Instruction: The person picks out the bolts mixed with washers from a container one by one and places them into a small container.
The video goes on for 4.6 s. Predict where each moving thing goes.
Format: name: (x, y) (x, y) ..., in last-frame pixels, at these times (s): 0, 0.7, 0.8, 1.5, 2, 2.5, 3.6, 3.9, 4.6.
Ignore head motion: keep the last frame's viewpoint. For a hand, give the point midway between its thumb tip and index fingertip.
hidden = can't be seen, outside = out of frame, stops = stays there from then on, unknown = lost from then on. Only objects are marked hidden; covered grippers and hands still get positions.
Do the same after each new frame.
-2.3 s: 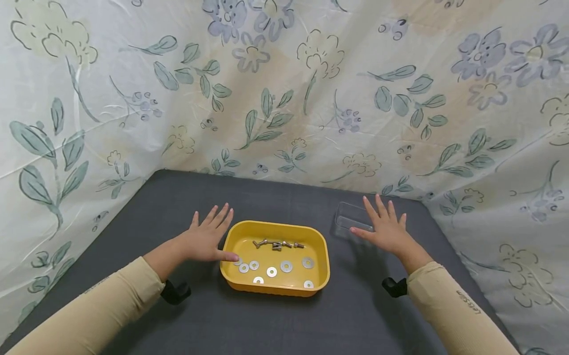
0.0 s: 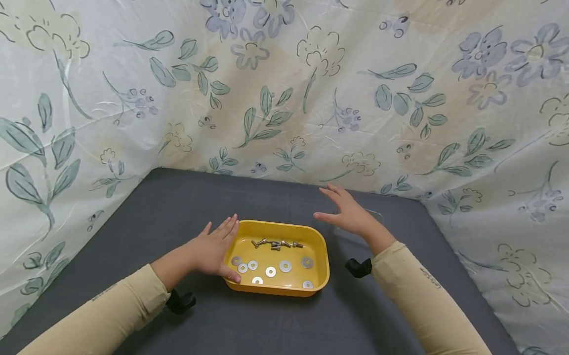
small silver bolt: (298, 246) (298, 246) (298, 246) hidden hidden (291, 249) (285, 256) (284, 258) (282, 260)
right hand: (319, 202) (300, 219) (298, 221) (291, 239) (291, 246) (293, 252) (287, 260) stops

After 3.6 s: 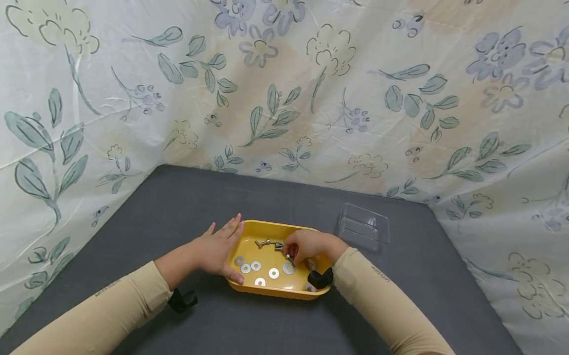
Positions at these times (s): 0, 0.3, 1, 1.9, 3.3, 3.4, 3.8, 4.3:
small silver bolt: (290, 258) (289, 260) (287, 262) (290, 236) (349, 206) (352, 207) (360, 209) (369, 215)
right hand: (291, 262) (290, 264) (288, 261) (292, 240) (351, 210) (354, 210) (363, 212) (372, 218)

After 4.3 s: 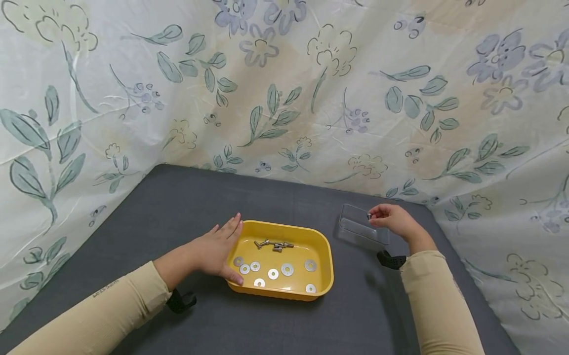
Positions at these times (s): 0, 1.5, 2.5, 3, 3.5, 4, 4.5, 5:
small silver bolt: (369, 216) (352, 229) stops
right hand: (372, 218) (369, 221) (348, 213) (331, 215) (313, 220) (301, 229) (293, 241) (290, 249)

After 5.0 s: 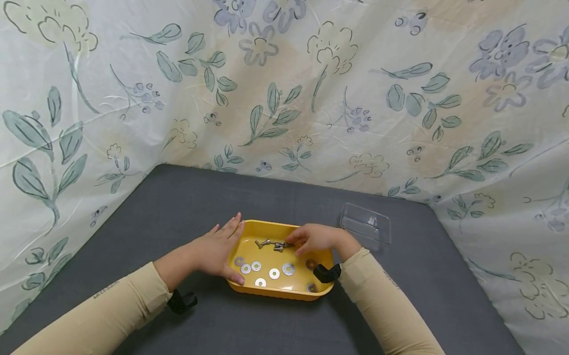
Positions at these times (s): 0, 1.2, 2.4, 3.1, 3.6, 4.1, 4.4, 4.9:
small silver bolt: (290, 246) (286, 253) (287, 257) (284, 246) (290, 237) (302, 228) (316, 220) (339, 213)
right hand: (291, 249) (287, 257) (288, 261) (285, 252) (291, 243) (304, 231) (317, 225) (341, 217)

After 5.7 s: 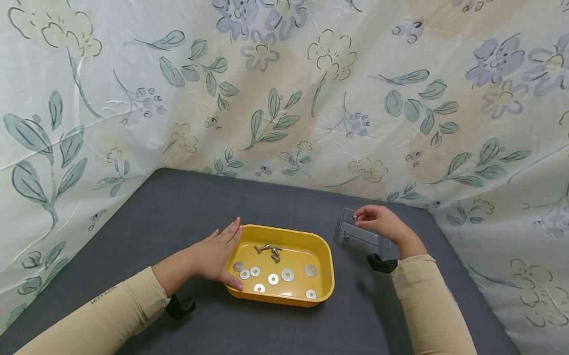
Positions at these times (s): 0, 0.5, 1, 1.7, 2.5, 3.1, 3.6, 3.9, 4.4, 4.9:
small silver bolt: (355, 218) (361, 221) (364, 223) (348, 236) stops
right hand: (357, 222) (364, 224) (366, 226) (364, 226) (340, 221) (313, 224) (297, 231) (292, 236) (287, 244) (282, 253)

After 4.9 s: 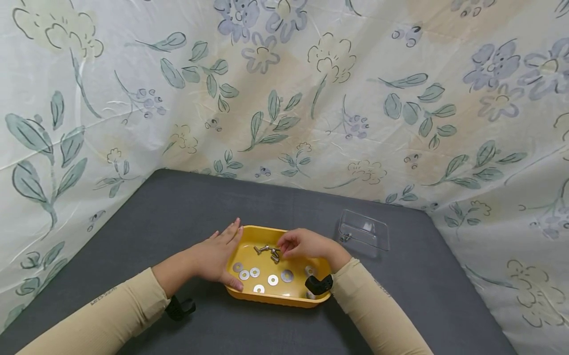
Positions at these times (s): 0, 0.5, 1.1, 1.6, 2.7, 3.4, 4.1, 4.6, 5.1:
small silver bolt: (276, 254) (276, 254) (278, 257) (280, 260) (281, 249) (294, 236) (317, 221) (331, 216) (344, 216)
right hand: (282, 254) (277, 255) (279, 262) (280, 264) (282, 254) (296, 239) (318, 224) (332, 219) (346, 218)

